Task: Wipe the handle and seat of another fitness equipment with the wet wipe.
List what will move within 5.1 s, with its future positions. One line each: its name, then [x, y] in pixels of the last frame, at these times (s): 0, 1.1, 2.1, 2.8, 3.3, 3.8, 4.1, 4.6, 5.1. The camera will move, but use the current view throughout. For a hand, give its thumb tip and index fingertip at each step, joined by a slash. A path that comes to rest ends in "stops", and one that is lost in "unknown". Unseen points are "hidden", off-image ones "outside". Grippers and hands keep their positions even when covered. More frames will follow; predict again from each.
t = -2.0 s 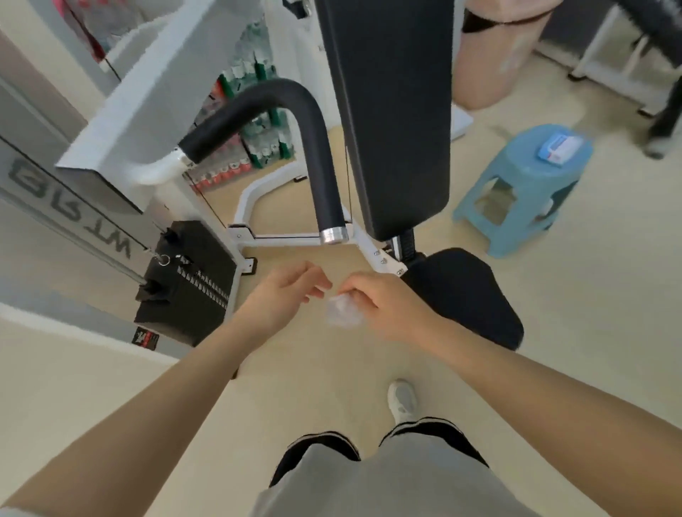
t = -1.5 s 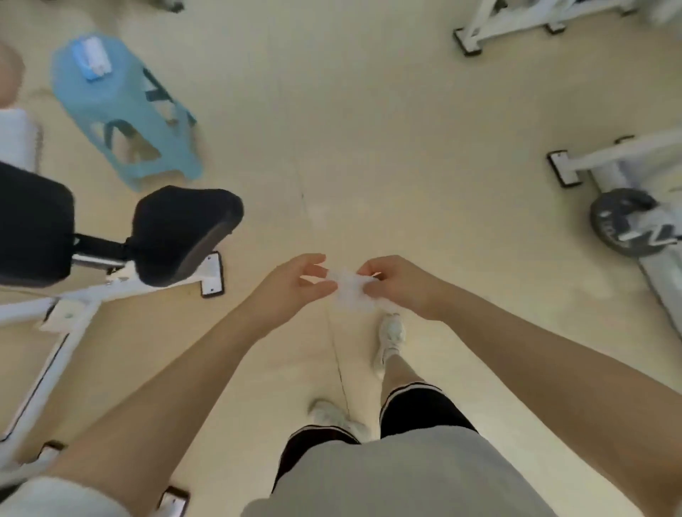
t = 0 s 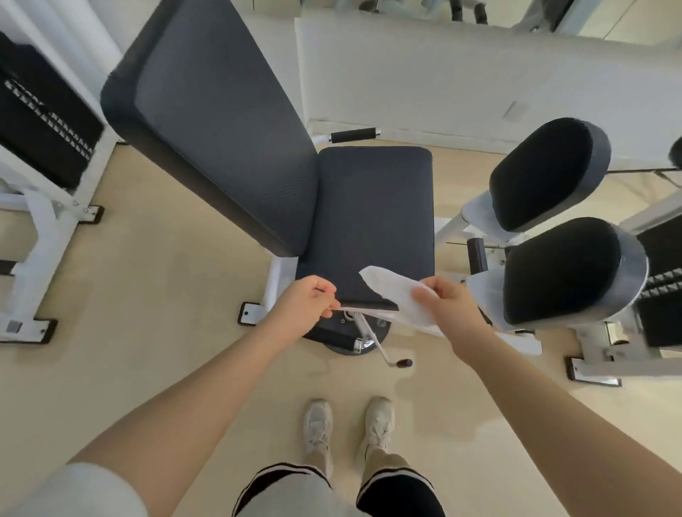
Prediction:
white wet wipe: [396, 292] [313, 329] [335, 333] [323, 328] [339, 336] [311, 339] [321, 333] [328, 336] [297, 341]
left hand: [330, 292]/[338, 291] [291, 327]/[295, 328] [289, 326]/[291, 326] [310, 333]/[306, 330] [312, 334]/[310, 331] [292, 356]/[296, 348] [294, 334]/[299, 331] [309, 331]/[299, 326] [287, 338]/[295, 334]
right hand: [416, 289]/[413, 293] [311, 328]/[318, 332] [337, 346]/[344, 339] [319, 326]/[323, 336] [334, 334]/[347, 337] [322, 342]/[304, 336] [322, 331]/[332, 336] [319, 333]/[329, 340] [325, 340]/[297, 327]

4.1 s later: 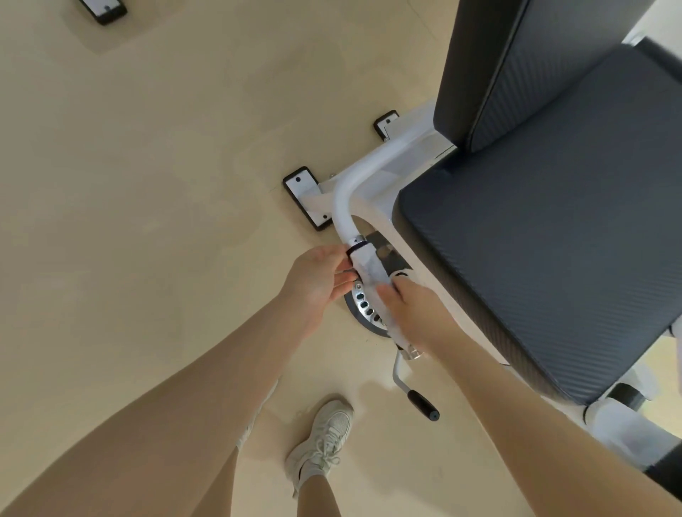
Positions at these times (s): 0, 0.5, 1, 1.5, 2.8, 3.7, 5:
white wet wipe: [376, 284] [382, 296] [338, 262] [344, 273] [361, 288] [375, 277] [378, 281]
left hand: [343, 250]/[353, 252] [369, 266]/[360, 247] [331, 246]/[345, 252] [321, 248]/[338, 255] [339, 241]/[363, 255] [355, 260]/[369, 262] [353, 256]/[371, 266]
right hand: [379, 282]/[387, 303] [376, 281]/[376, 300] [374, 298]/[357, 246] [359, 298]/[355, 241] [397, 344]/[364, 314] [369, 289]/[375, 300] [376, 264]/[370, 294]

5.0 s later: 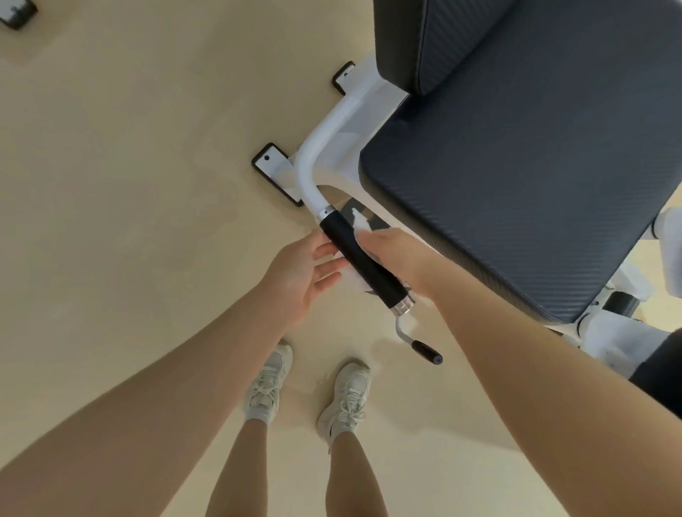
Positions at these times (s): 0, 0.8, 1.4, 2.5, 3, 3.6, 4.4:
white wet wipe: [358, 247] [404, 308] outside outside outside outside outside
left hand: [327, 229]/[346, 235] [338, 237]/[351, 246] [588, 171]/[568, 187] outside outside outside outside
right hand: [352, 232]/[354, 261] [417, 332]/[414, 340] outside outside outside outside [679, 0]/outside

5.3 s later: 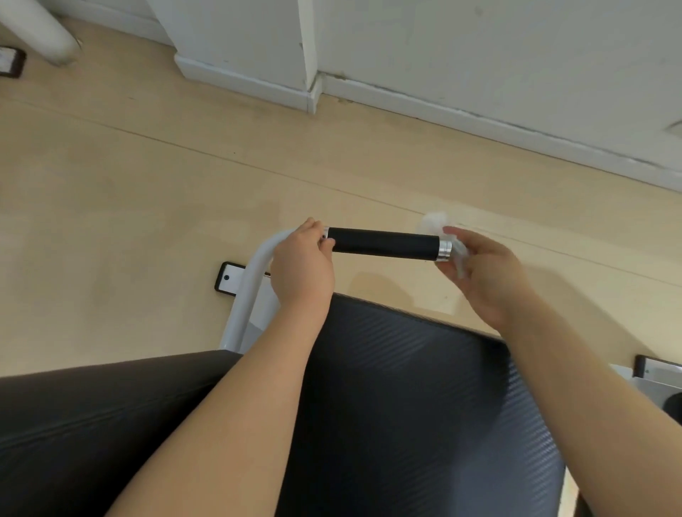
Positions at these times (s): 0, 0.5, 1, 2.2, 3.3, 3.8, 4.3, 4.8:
white wet wipe: [444, 237] [385, 261] [372, 217] [373, 219] [399, 224] [452, 263] [346, 255] [429, 280]
left hand: [323, 234]/[322, 238] [315, 238]/[320, 248] [309, 241]/[319, 251] [312, 240]/[322, 247] [309, 242]/[320, 250] [309, 244]/[320, 251] [310, 249]/[318, 249] [382, 220]/[399, 249]
right hand: [454, 267]/[438, 235] [377, 260]/[371, 245] [390, 222]/[380, 234] [401, 243]/[379, 230] [414, 239]/[391, 221] [469, 273]/[445, 254] [352, 273]/[349, 262] [451, 259]/[423, 261]

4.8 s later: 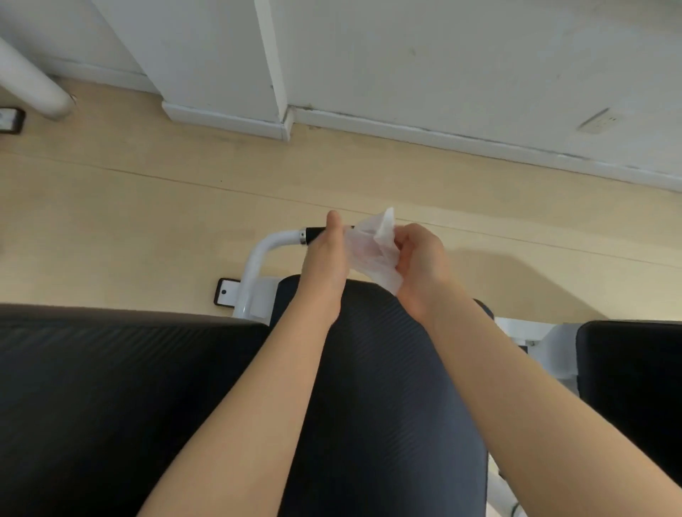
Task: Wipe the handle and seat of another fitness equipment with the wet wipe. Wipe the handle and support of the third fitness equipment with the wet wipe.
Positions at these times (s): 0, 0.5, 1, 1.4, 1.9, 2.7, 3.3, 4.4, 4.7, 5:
white wet wipe: [373, 248] outside outside hidden outside outside outside outside outside outside
left hand: [336, 211]/[354, 232] [672, 509]/outside outside unknown
right hand: [384, 231]/[366, 235] outside unknown

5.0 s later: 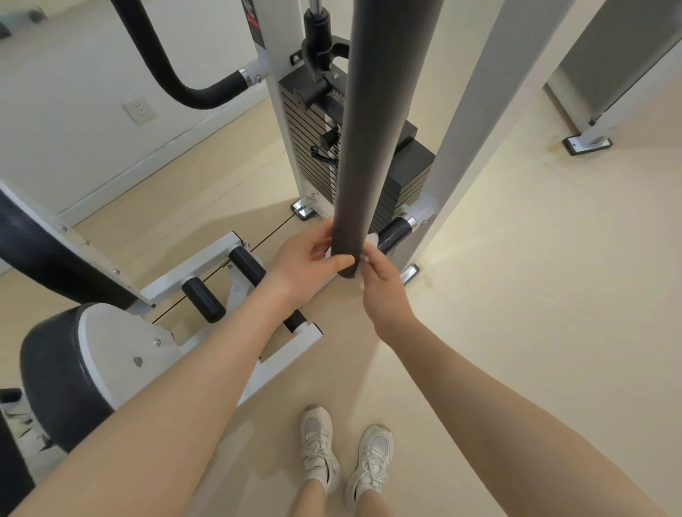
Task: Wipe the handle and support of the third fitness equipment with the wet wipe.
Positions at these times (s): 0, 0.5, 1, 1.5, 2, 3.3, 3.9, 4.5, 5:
white wet wipe: [365, 246] [381, 228] [360, 274] [363, 262] [356, 275] [346, 262] [379, 219] [353, 277] [372, 241]
left hand: [348, 261]/[355, 223] [343, 247]/[346, 206] [336, 244]/[342, 211] [328, 281]/[341, 238] [321, 283]/[337, 244] [311, 258]/[332, 234] [329, 246]/[347, 223] [335, 245]/[348, 215] [326, 249]/[341, 215]
right hand: [364, 263]/[346, 240] [390, 223]/[370, 197] [358, 265]/[342, 237] [363, 269]/[347, 244] [359, 271]/[344, 246] [378, 284]/[372, 282] [387, 215]/[366, 198] [361, 250]/[346, 230] [384, 237]/[361, 214]

